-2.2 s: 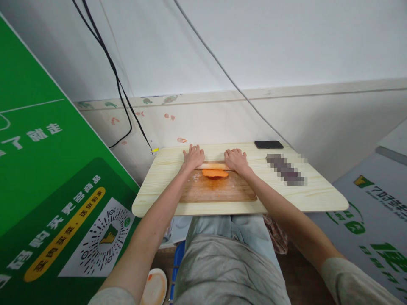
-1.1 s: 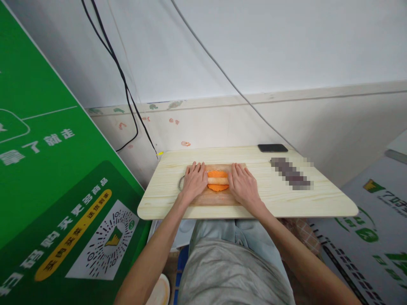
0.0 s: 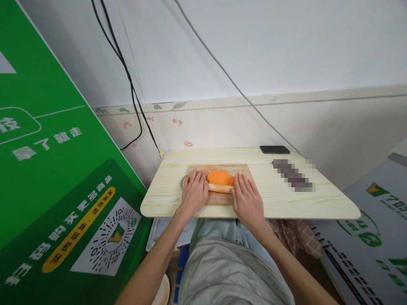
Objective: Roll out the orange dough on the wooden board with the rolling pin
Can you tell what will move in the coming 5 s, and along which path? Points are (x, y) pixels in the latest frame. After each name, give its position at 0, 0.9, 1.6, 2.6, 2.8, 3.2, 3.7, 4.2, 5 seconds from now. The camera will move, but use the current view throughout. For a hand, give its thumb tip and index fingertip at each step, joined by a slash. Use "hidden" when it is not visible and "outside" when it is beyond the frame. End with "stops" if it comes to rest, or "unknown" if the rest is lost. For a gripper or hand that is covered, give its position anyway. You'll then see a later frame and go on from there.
wooden rolling pin: (220, 188) (219, 173) (219, 180) (236, 170) stops
left hand: (205, 182)/(207, 172) (205, 164)/(203, 153) (208, 172)/(206, 166) (215, 173)/(213, 163) (216, 168)/(211, 159) (217, 175)/(214, 166) (216, 173)/(214, 168) (215, 171)/(216, 170) (215, 172)/(214, 174)
right hand: (233, 190)/(234, 175) (229, 161)/(230, 150) (230, 176)/(228, 168) (238, 169)/(236, 165) (223, 169)/(218, 161) (217, 172)/(213, 166) (217, 172)/(214, 166) (217, 169)/(215, 169) (216, 170)/(215, 172)

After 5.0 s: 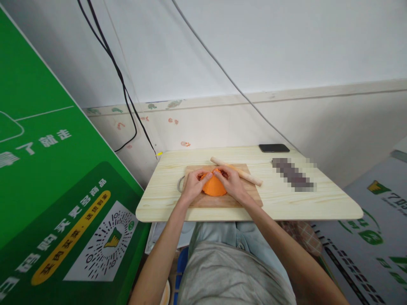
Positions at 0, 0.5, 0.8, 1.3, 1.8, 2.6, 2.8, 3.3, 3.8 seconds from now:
left hand: (213, 173)/(212, 175) (209, 169)/(208, 167) (211, 170)/(209, 165) (212, 172)/(210, 165) (212, 173)/(213, 172) (210, 170)/(210, 175) (207, 169)/(207, 173) (203, 165)/(204, 175) (201, 165)/(201, 172)
right hand: (214, 171)/(212, 174) (214, 171)/(212, 166) (214, 171)/(213, 165) (215, 171)/(211, 166) (214, 173)/(209, 168) (214, 173)/(212, 164) (215, 172)/(212, 165) (213, 171)/(213, 162) (217, 169)/(215, 162)

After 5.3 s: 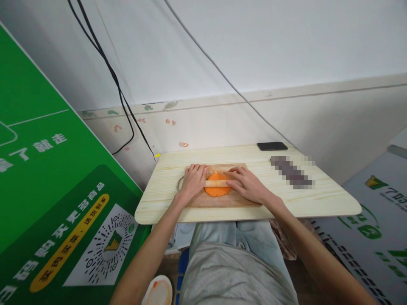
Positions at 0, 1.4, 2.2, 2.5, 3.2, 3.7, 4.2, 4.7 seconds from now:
wooden rolling pin: (218, 184) (219, 172) (219, 174) (219, 180) (221, 195) (219, 184) stops
orange dough: (217, 184) (218, 175) (218, 183) stops
left hand: (205, 169)/(207, 170) (203, 153)/(203, 150) (204, 157)/(203, 156) (205, 167)/(203, 159) (206, 192)/(202, 177) (205, 176)/(201, 166) (208, 173)/(210, 170) (211, 174)/(215, 168)
right hand: (227, 181)/(223, 174) (231, 161)/(229, 154) (231, 164)/(229, 156) (233, 172)/(232, 163) (235, 198)/(236, 177) (231, 178)/(229, 168) (228, 172)/(225, 171) (222, 172)/(214, 170)

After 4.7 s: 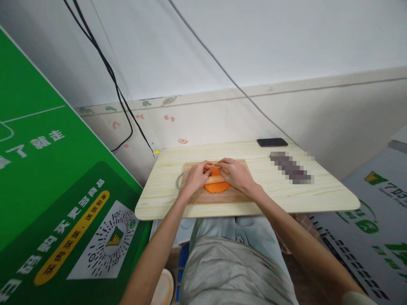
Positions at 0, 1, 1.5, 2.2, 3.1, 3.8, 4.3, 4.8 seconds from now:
wooden rolling pin: (218, 179) (218, 179) (218, 179) (218, 179) (215, 174) (215, 168) (216, 174) (217, 185)
left hand: (210, 171)/(214, 165) (211, 170)/(216, 168) (212, 171)/(216, 168) (214, 170)/(213, 175) (202, 161)/(201, 158) (202, 153)/(200, 153) (205, 164)/(202, 157) (205, 181)/(203, 170)
right hand: (222, 169)/(214, 167) (216, 169)/(215, 171) (219, 170)/(213, 167) (217, 170)/(213, 170) (218, 162)/(217, 156) (219, 154)/(218, 149) (223, 163)/(224, 154) (227, 180)/(230, 167)

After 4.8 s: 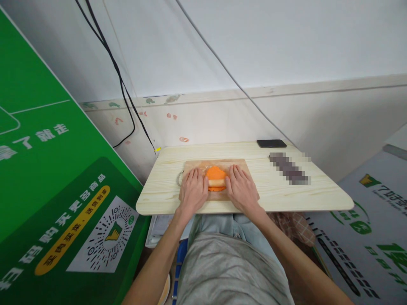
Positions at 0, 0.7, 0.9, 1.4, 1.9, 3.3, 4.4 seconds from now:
wooden rolling pin: (217, 182) (217, 173) (216, 169) (216, 166) (217, 174) (228, 160) (226, 164)
left hand: (206, 178)/(204, 168) (207, 162)/(203, 155) (208, 156)/(205, 151) (208, 151)/(206, 152) (209, 165)/(206, 158) (204, 165)/(203, 161) (211, 168)/(211, 164)
right hand: (228, 177)/(230, 166) (225, 163)/(226, 156) (223, 157)/(225, 154) (224, 153)/(226, 155) (224, 165)/(225, 157) (238, 167)/(234, 161) (214, 168)/(210, 164)

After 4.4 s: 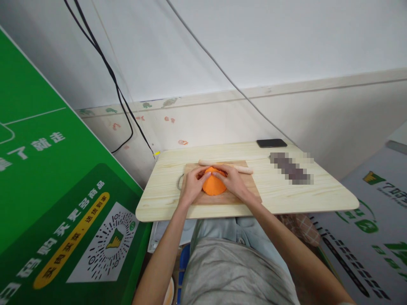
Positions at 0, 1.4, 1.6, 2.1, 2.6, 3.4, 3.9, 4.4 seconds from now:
wooden rolling pin: (226, 167) (226, 167) (226, 167) (226, 167) (226, 167) (226, 167) (221, 169) (220, 173)
left hand: (210, 172)/(210, 167) (207, 170)/(210, 169) (207, 170)/(211, 170) (206, 168)/(207, 169) (210, 171)/(210, 169) (219, 171)/(219, 172) (201, 159)/(201, 156) (205, 166)/(207, 153)
right hand: (214, 171)/(209, 167) (214, 169)/(212, 167) (214, 168)/(213, 168) (216, 167)/(215, 162) (212, 171)/(209, 166) (228, 169)/(225, 163) (229, 172)/(222, 166) (228, 166)/(226, 158)

